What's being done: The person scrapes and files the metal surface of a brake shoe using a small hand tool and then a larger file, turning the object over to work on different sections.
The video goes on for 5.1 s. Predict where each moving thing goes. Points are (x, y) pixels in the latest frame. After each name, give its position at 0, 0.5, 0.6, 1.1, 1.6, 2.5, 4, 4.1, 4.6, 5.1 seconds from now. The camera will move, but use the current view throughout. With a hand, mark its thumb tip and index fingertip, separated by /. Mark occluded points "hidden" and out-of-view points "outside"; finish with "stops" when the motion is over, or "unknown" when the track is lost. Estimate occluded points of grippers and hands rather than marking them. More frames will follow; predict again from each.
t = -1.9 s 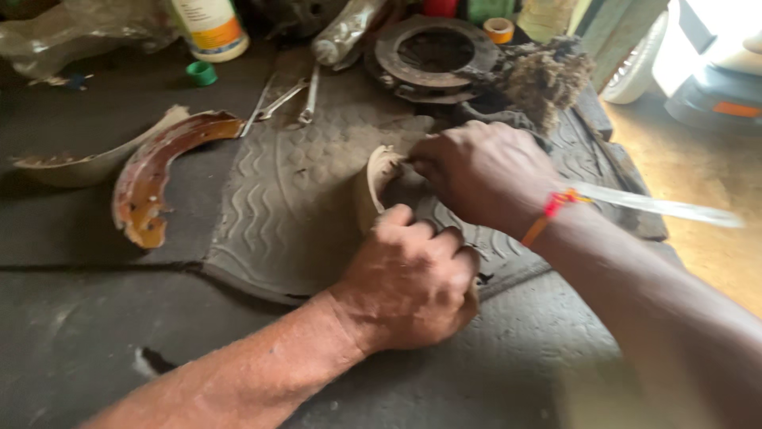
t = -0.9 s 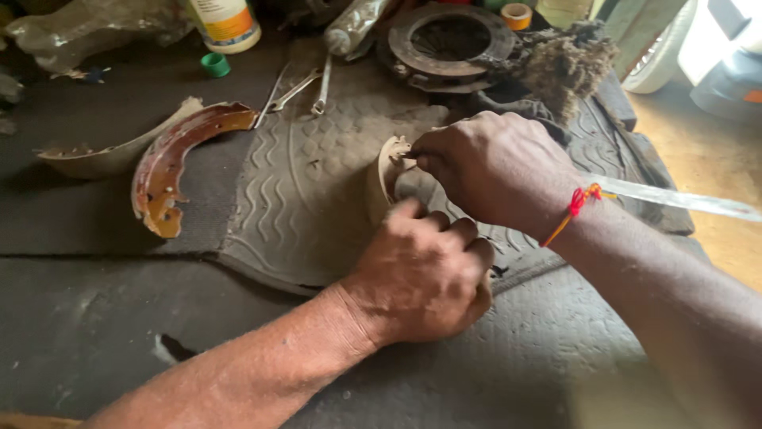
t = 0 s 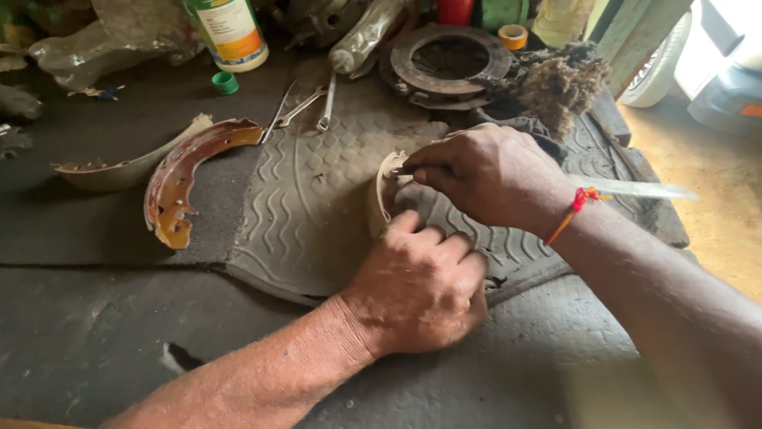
dusty curved brake shoe: (381, 212) (378, 213) (377, 216) (368, 218) (400, 192) (410, 209) (395, 186) (399, 192) (394, 188) (397, 199)
long flat metal file blade: (550, 182) (526, 179) (522, 200) (497, 207) (521, 178) (542, 193) (504, 203) (507, 204) (482, 207) (519, 160)
left hand: (471, 285)/(458, 284) (471, 286)/(453, 286) (471, 288)/(454, 286) (471, 281)/(455, 276) (471, 265)/(461, 259) (419, 272)/(389, 164) (378, 169)/(395, 150) (387, 171)/(399, 150) (388, 174)/(396, 150) (391, 226)/(381, 151)
right hand: (419, 183)/(411, 167) (430, 160)/(426, 143) (413, 166)/(406, 151) (406, 177)/(402, 152) (434, 155)/(440, 111) (437, 160)/(412, 137) (427, 212)/(401, 188) (416, 220)/(388, 198) (422, 227)/(392, 202) (460, 151)/(448, 103)

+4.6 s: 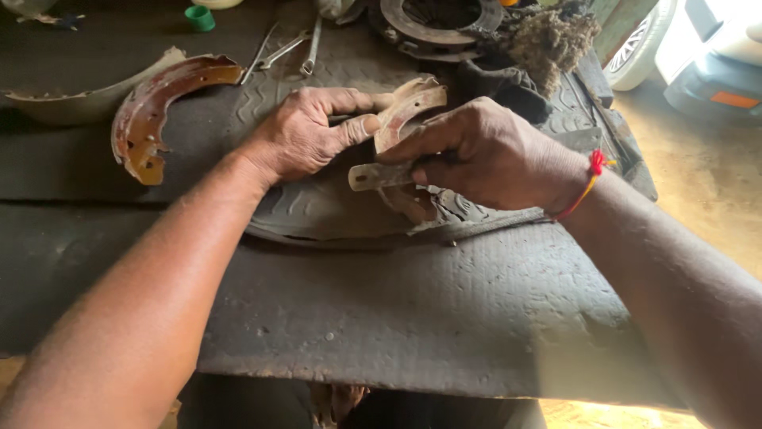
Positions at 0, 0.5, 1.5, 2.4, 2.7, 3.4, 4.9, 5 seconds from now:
dusty curved brake shoe: (387, 143) (389, 156) (396, 157) (393, 155) stops
long flat metal file blade: (479, 161) (519, 112) (534, 131) (513, 150) (518, 150) (505, 145) (544, 101) (527, 104)
left hand: (381, 127)/(390, 103) (383, 181)/(374, 105) (387, 179)/(380, 119) (387, 179)/(380, 113) (385, 180)/(380, 117) (382, 177)/(380, 113) (396, 203)/(376, 89) (409, 223)/(377, 92)
right hand: (415, 180)/(385, 153) (458, 101)/(449, 46) (429, 104)/(393, 70) (437, 124)/(405, 83) (441, 122)/(407, 76) (423, 125)/(389, 88) (487, 89)/(479, 41) (480, 92)/(471, 46)

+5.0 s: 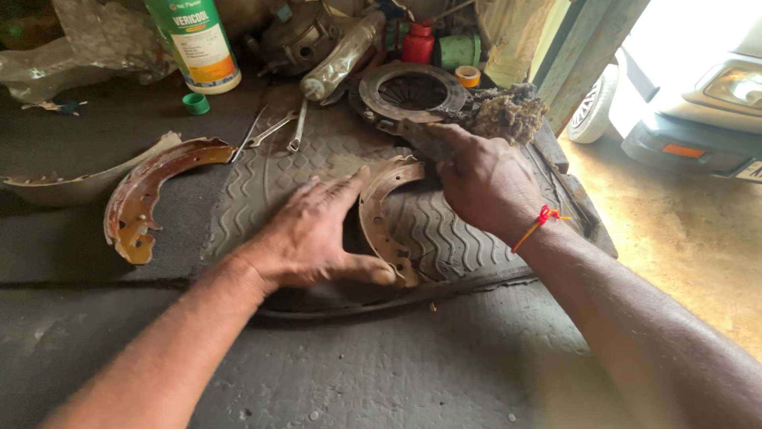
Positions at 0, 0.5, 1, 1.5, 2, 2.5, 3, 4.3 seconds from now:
dusty curved brake shoe: (373, 216) (375, 218) (375, 215) (375, 213) (371, 189) (367, 176) (364, 164) (364, 164)
long flat metal file blade: (486, 176) (479, 187) (475, 175) (476, 207) (451, 207) (446, 204) (444, 213) (436, 216)
left hand: (388, 283)/(357, 166) (396, 287)/(363, 166) (391, 276)/(361, 177) (394, 276)/(363, 178) (376, 233)/(359, 182) (384, 243)/(344, 171) (382, 243)/(346, 176) (379, 239)/(343, 180)
right hand: (445, 167)/(435, 129) (432, 172)/(419, 137) (439, 166)/(431, 135) (411, 185)/(377, 156) (406, 189)/(385, 151) (397, 189)/(382, 152) (381, 195)/(367, 167) (388, 196)/(365, 166)

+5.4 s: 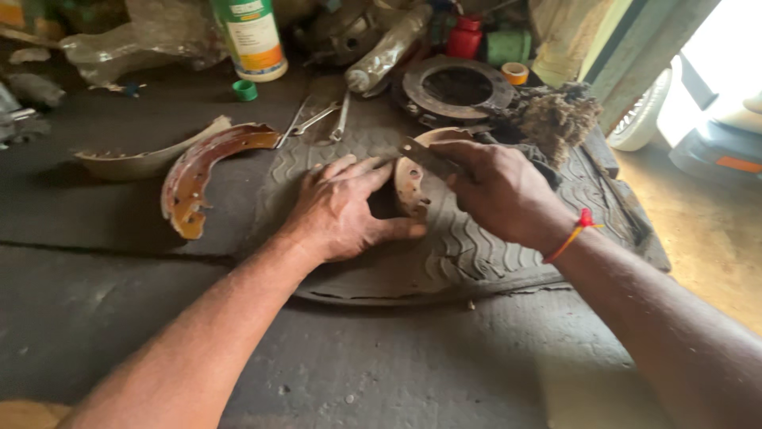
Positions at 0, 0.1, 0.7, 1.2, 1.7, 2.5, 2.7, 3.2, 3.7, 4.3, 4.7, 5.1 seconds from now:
long flat metal file blade: (498, 200) (498, 198) (488, 210) (487, 218) (487, 214) (498, 199) (499, 191) (498, 202) (506, 170) (536, 202) (519, 198) (503, 208)
left hand: (419, 235)/(395, 159) (420, 237)/(396, 159) (420, 232)/(385, 165) (419, 232)/(386, 173) (417, 231)/(383, 145) (436, 250)/(421, 213) (438, 250)/(419, 213) (438, 251)/(419, 221) (438, 244)/(392, 177) (421, 245)/(360, 111) (422, 242)/(362, 104) (420, 236)/(393, 122)
right hand: (451, 179)/(433, 143) (457, 176)/(435, 140) (443, 186)/(428, 160) (435, 195)/(422, 163) (440, 189)/(414, 158) (441, 180)/(412, 144) (451, 175)/(422, 147) (444, 188)/(411, 145) (462, 160)/(451, 114) (447, 212)/(413, 196) (437, 201)/(412, 182) (438, 218)/(406, 197)

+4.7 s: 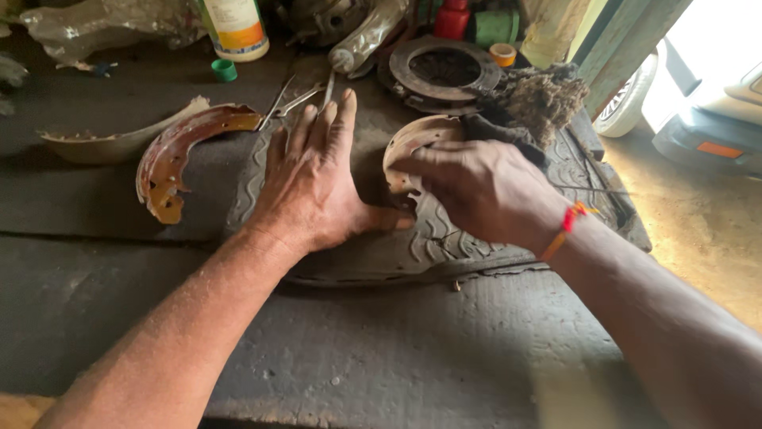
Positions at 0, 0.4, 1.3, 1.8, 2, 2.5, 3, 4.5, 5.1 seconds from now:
dusty curved brake shoe: (398, 143) (396, 143) (391, 144) (394, 144) (393, 144) (391, 144) (389, 148) (388, 140) (351, 135)
long flat metal file blade: (506, 181) (490, 191) (490, 192) (495, 192) (495, 192) (489, 194) (496, 157) (513, 142) (503, 152)
left hand: (408, 228)/(343, 84) (406, 223)/(377, 104) (401, 221)/(394, 165) (405, 223)/(394, 165) (405, 224)/(395, 165) (405, 225)/(395, 164) (400, 224)/(369, 95) (410, 207)/(395, 180) (318, 164)/(318, 160)
right hand: (422, 185)/(396, 166) (423, 203)/(390, 182) (420, 204)/(386, 180) (422, 203)/(388, 179) (421, 203)/(390, 179) (417, 206)/(386, 182) (440, 162)/(431, 139) (466, 126)/(473, 122) (451, 145)/(448, 124)

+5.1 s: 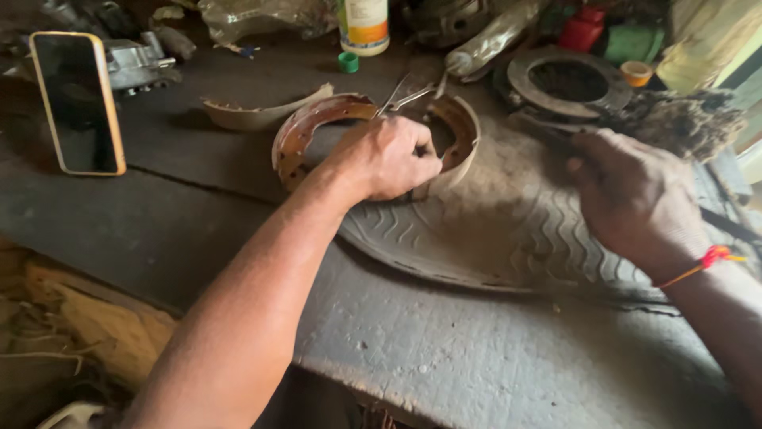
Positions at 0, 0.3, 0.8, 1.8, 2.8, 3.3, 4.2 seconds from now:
dusty curved brake shoe: (467, 141) (461, 154) (460, 156) (455, 163) (456, 166) (463, 161) (454, 177)
long flat metal file blade: (637, 179) (613, 169) (524, 93) (556, 130) (587, 187) (546, 220) (579, 197)
left hand: (431, 164)/(428, 160) (449, 172)/(418, 164) (426, 207)/(413, 184) (427, 203)/(390, 186) (411, 203)/(386, 185) (410, 205)/(383, 192) (411, 204)/(375, 194)
right hand: (576, 164)/(576, 142) (550, 160)/(540, 128) (480, 101)/(467, 77) (500, 139)/(473, 102) (475, 184)/(470, 126) (459, 201)/(429, 153) (488, 167)/(455, 130)

